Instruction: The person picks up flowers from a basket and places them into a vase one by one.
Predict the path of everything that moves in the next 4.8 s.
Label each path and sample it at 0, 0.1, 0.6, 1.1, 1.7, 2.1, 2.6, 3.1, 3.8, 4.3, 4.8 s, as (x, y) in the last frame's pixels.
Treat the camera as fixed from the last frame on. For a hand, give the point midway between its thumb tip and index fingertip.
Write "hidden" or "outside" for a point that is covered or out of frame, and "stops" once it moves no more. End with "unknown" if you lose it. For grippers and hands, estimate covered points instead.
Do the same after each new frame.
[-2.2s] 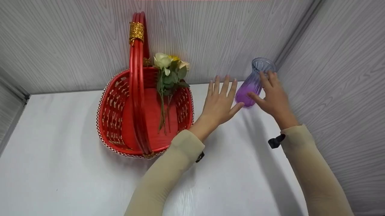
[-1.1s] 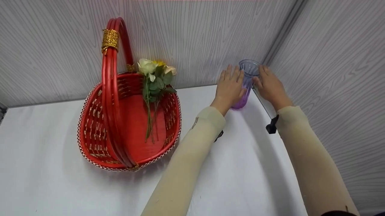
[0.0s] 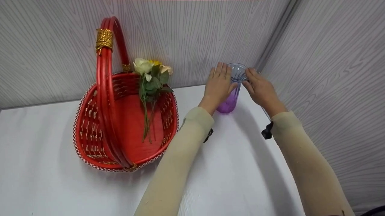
blue and purple glass vase: (232, 89) (232, 90) (229, 91) (226, 95) (222, 97) (218, 99) (213, 102) (208, 105) (205, 107) stops
left hand: (230, 72) (229, 72) (227, 72) (222, 76) (218, 79) (214, 80) (208, 83) (203, 87) (199, 89) (200, 93) (194, 101)

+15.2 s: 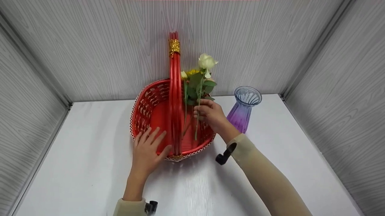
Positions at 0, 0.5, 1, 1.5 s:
large white rose: (201, 88) (211, 91) (215, 86) (225, 79)
right hand: (195, 102) (203, 102) (207, 100) (217, 93)

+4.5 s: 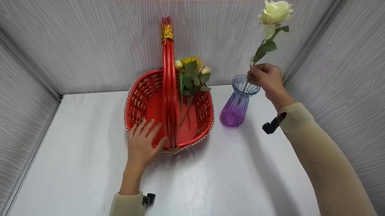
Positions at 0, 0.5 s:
large white rose: (262, 50) (253, 58)

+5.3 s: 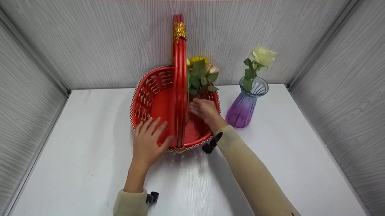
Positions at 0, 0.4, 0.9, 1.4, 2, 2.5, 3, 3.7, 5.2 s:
small cream tulip with green stem: (189, 83) (189, 83) (189, 83) (189, 83) (189, 83) (189, 85) (191, 85) (192, 86) (199, 83)

